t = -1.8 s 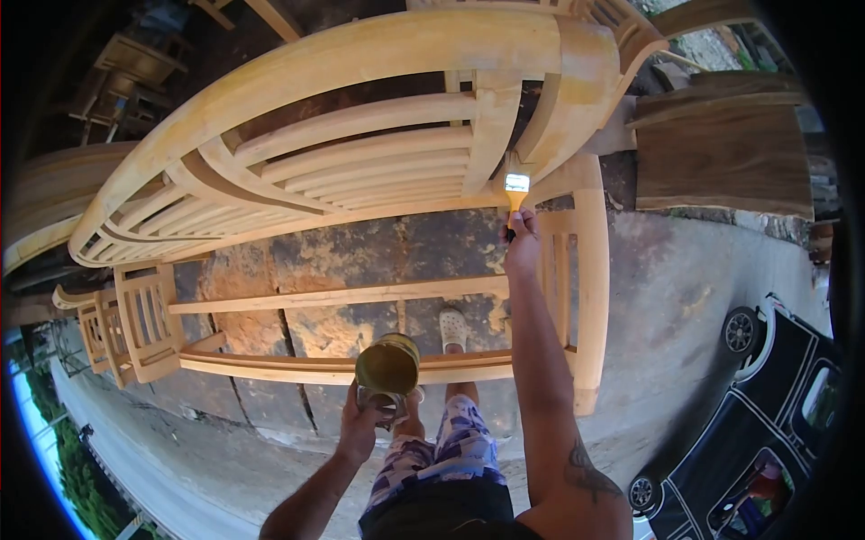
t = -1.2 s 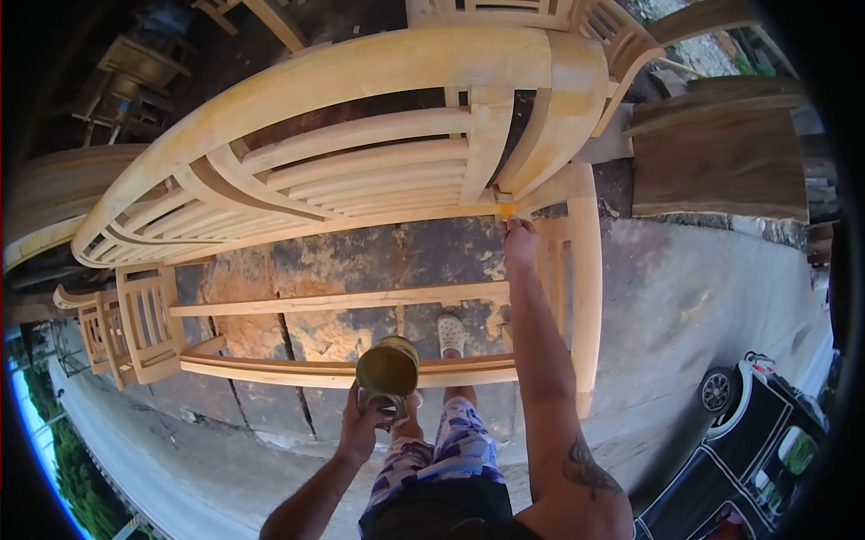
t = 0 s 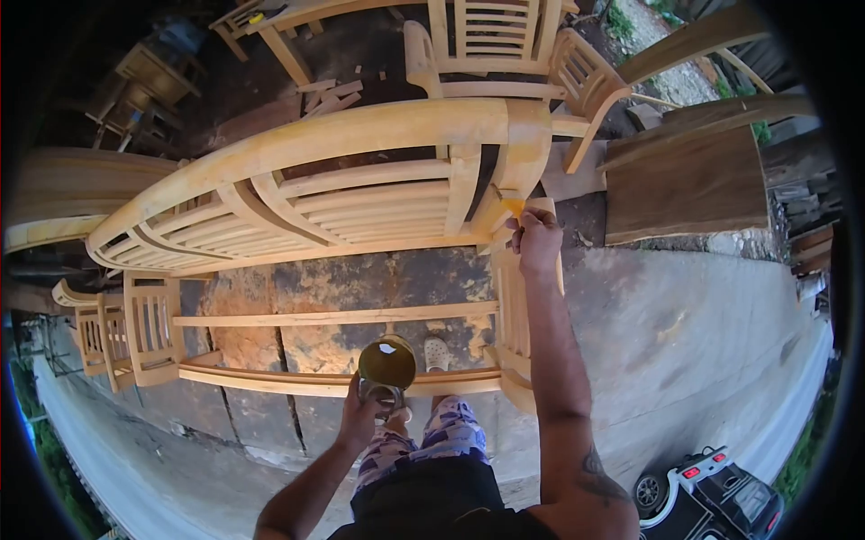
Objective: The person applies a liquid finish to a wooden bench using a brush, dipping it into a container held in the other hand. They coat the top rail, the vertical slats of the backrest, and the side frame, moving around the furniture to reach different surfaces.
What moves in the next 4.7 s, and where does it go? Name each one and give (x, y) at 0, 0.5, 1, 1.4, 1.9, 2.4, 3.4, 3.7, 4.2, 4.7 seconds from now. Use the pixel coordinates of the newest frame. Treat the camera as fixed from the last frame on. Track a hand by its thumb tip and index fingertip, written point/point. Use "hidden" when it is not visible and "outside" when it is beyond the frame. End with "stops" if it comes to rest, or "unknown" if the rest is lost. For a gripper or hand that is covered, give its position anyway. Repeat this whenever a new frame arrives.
yellow-handled paintbrush: (515, 207) (517, 193) (490, 239) (528, 184) (521, 190) (485, 251) (477, 287) (419, 331) (408, 340) (448, 342)
metal can of wood finish with handle: (387, 367) (386, 363) (362, 353) (356, 343) (362, 342) (378, 341) (404, 323) (408, 323) (408, 336) (393, 332)
left hand: (378, 402)/(369, 371) (371, 395)/(365, 361) (342, 379)/(341, 347) (336, 366)/(338, 332) (341, 370)/(340, 335) (359, 367)/(356, 336) (382, 349)/(380, 315) (389, 349)/(384, 313) (388, 360)/(385, 325) (375, 357)/(372, 322)
right hand: (527, 213)/(524, 211) (522, 213)/(523, 212) (496, 248)/(496, 247) (542, 191)/(538, 187) (523, 208)/(524, 210) (490, 257)/(492, 259) (477, 350)/(489, 327) (433, 373)/(432, 345) (419, 353)/(411, 334) (480, 358)/(475, 343)

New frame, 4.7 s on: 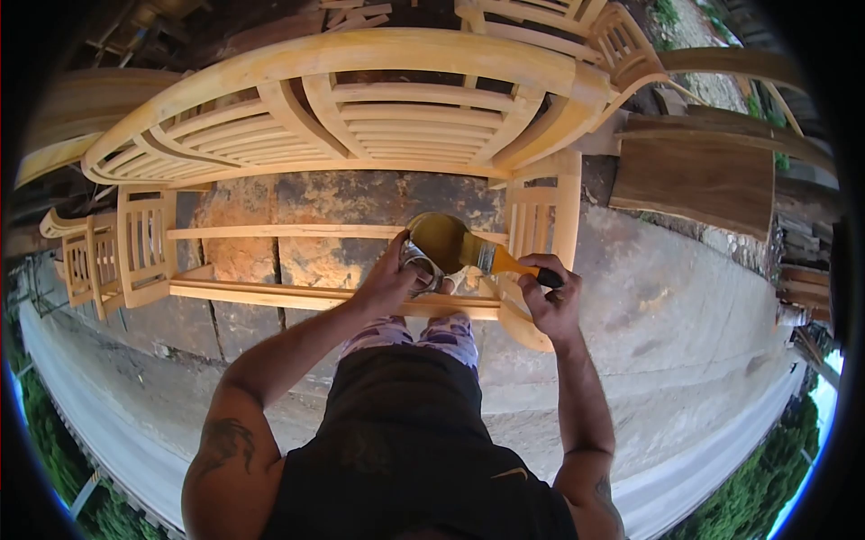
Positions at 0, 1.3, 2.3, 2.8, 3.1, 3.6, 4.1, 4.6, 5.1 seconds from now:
yellow-handled paintbrush: (500, 261) (588, 191) (556, 163) (519, 175) (525, 196) (516, 178) (514, 186) (512, 194) (523, 184)
metal can of wood finish with handle: (437, 246) (455, 242) (444, 238) (428, 247) (426, 247) (425, 248) (428, 246) (438, 247) (435, 248)
left hand: (418, 268)/(414, 235) (429, 266)/(435, 232) (420, 259)/(424, 229) (407, 269)/(412, 240) (407, 270)/(411, 241) (410, 267)/(413, 248) (413, 269)/(416, 244) (423, 268)/(427, 248) (423, 270)/(424, 251)
right hand: (527, 279)/(526, 264) (601, 219)/(598, 209) (565, 183)/(560, 176) (527, 184)/(523, 181) (533, 205)/(529, 202) (518, 184)/(516, 183) (516, 192)/(513, 191) (516, 201)/(512, 199) (526, 197)/(523, 193)

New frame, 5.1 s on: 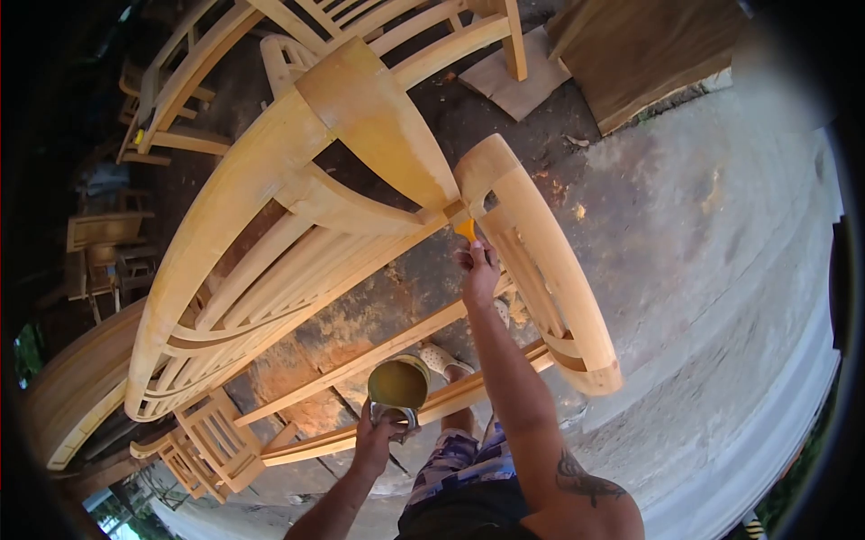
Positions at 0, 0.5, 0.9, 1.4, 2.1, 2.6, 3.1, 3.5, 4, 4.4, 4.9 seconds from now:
yellow-handled paintbrush: (465, 227) (463, 206) (463, 223) (466, 203) (470, 229) (503, 180) (460, 185) (453, 176) (455, 199) (384, 58) (456, 139)
right hand: (477, 241)/(475, 234) (489, 236)/(481, 222) (474, 233)/(471, 229) (471, 210)/(469, 208) (478, 236)/(474, 234) (535, 205)/(523, 193) (487, 188)/(476, 191) (501, 200)/(486, 194) (478, 197)/(469, 198) (444, 38)/(417, 53) (506, 143)/(483, 148)

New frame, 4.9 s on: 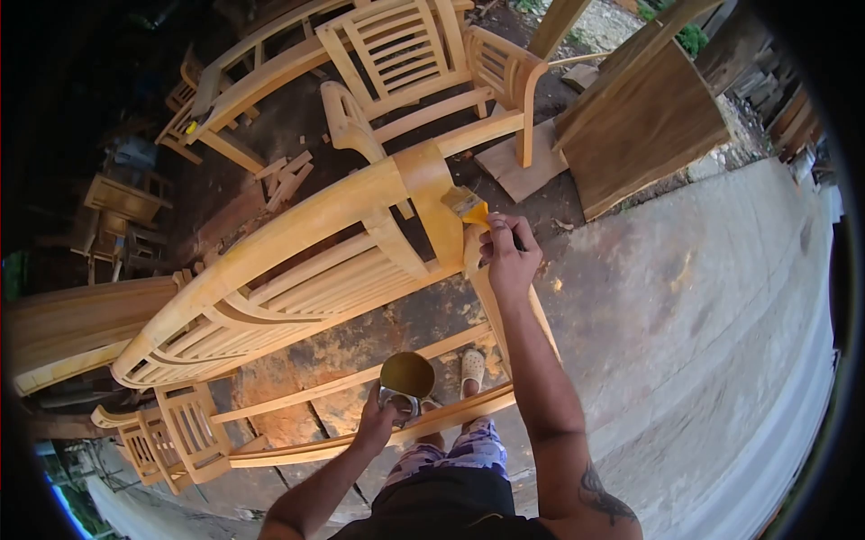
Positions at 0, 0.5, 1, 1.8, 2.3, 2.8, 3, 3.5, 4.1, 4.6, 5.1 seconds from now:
yellow-handled paintbrush: (477, 213) (469, 249) (466, 241) (466, 259) (463, 239) (431, 201) (451, 240) (420, 291) (361, 409) (386, 423) (443, 425)
metal can of wood finish with handle: (406, 379) (408, 379) (403, 383) (402, 379) (399, 380) (396, 382) (391, 384) (386, 389) (369, 401) (380, 409) (403, 417)
left hand: (393, 407)/(387, 378) (395, 408)/(391, 378) (391, 411)/(386, 381) (389, 407)/(384, 379) (387, 408)/(382, 379) (383, 411)/(378, 380) (379, 412)/(373, 383) (373, 419)/(369, 389) (363, 426)/(351, 393) (369, 432)/(361, 401) (391, 440)/(380, 409)
right hand: (499, 219)/(489, 219) (485, 255)/(478, 255) (482, 238)/(474, 240) (478, 264)/(472, 265) (477, 233)/(469, 239) (452, 213)/(445, 212) (468, 253)/(463, 250) (453, 304)/(448, 298) (369, 415)/(362, 406) (400, 425)/(404, 419) (464, 423)/(466, 420)

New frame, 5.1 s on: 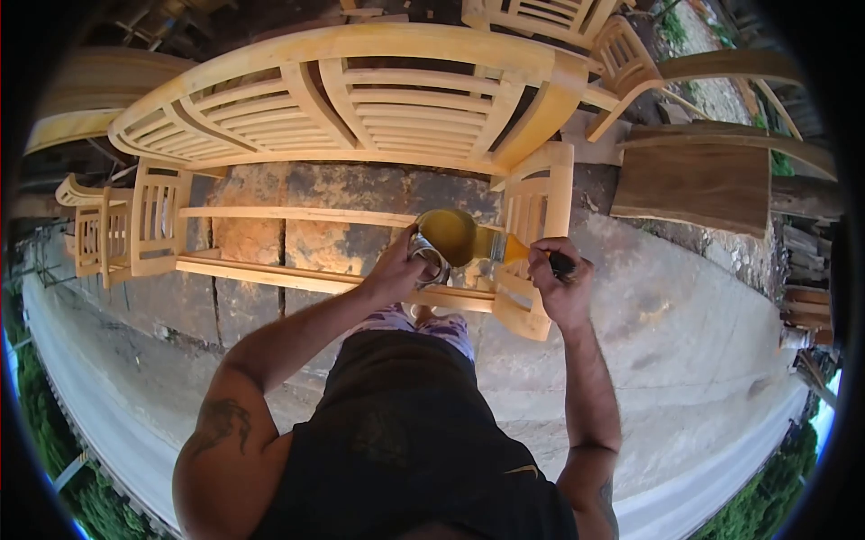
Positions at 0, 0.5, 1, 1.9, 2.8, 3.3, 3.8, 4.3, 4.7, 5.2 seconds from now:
yellow-handled paintbrush: (514, 248) (520, 258) (553, 238) (570, 179) (523, 87) stops
metal can of wood finish with handle: (443, 242) (466, 233) (465, 212) (473, 192) stops
left hand: (421, 259)/(421, 226) (442, 263)/(435, 222) (447, 246)/(443, 211) (460, 208)/(457, 187) (465, 207)/(459, 184) (466, 204)/(458, 181) (464, 201)/(457, 183) (465, 209)/(460, 186) stops
right hand: (535, 254)/(538, 252) (552, 283)/(540, 273) (582, 262)/(584, 245) (583, 208)/(580, 198) (507, 108)/(516, 97) (508, 114)/(516, 101) stops

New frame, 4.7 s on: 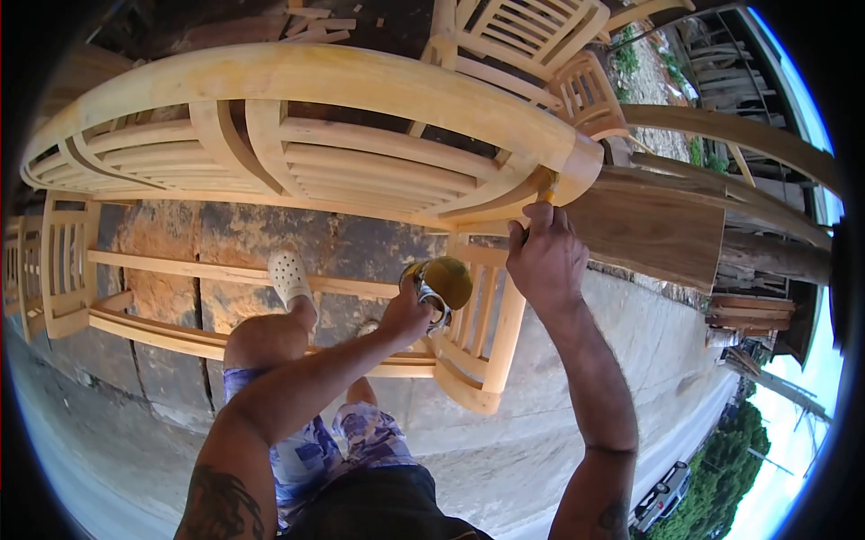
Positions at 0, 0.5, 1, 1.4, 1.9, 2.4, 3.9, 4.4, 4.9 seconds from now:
yellow-handled paintbrush: (545, 194) (546, 192) (622, 192) (625, 212) (573, 251) (529, 273) (447, 225) (451, 221) (443, 223)
metal can of wood finish with handle: (439, 286) (442, 286) (441, 284) (442, 285) (438, 291) (431, 304) (396, 292) stops
left hand: (426, 305)/(416, 277) (431, 315)/(418, 275) (429, 308)/(414, 271) (428, 308)/(415, 271) (423, 315)/(413, 276) (415, 327)/(412, 290) (382, 318)/(380, 294) stops
right hand: (513, 231)/(531, 218) (516, 230)/(531, 218) (636, 212)/(638, 214) (651, 221)/(646, 227) (583, 279)/(587, 267) (538, 298)/(538, 286) (445, 230)/(449, 227) (446, 228)/(450, 223) (438, 229)/(445, 225)

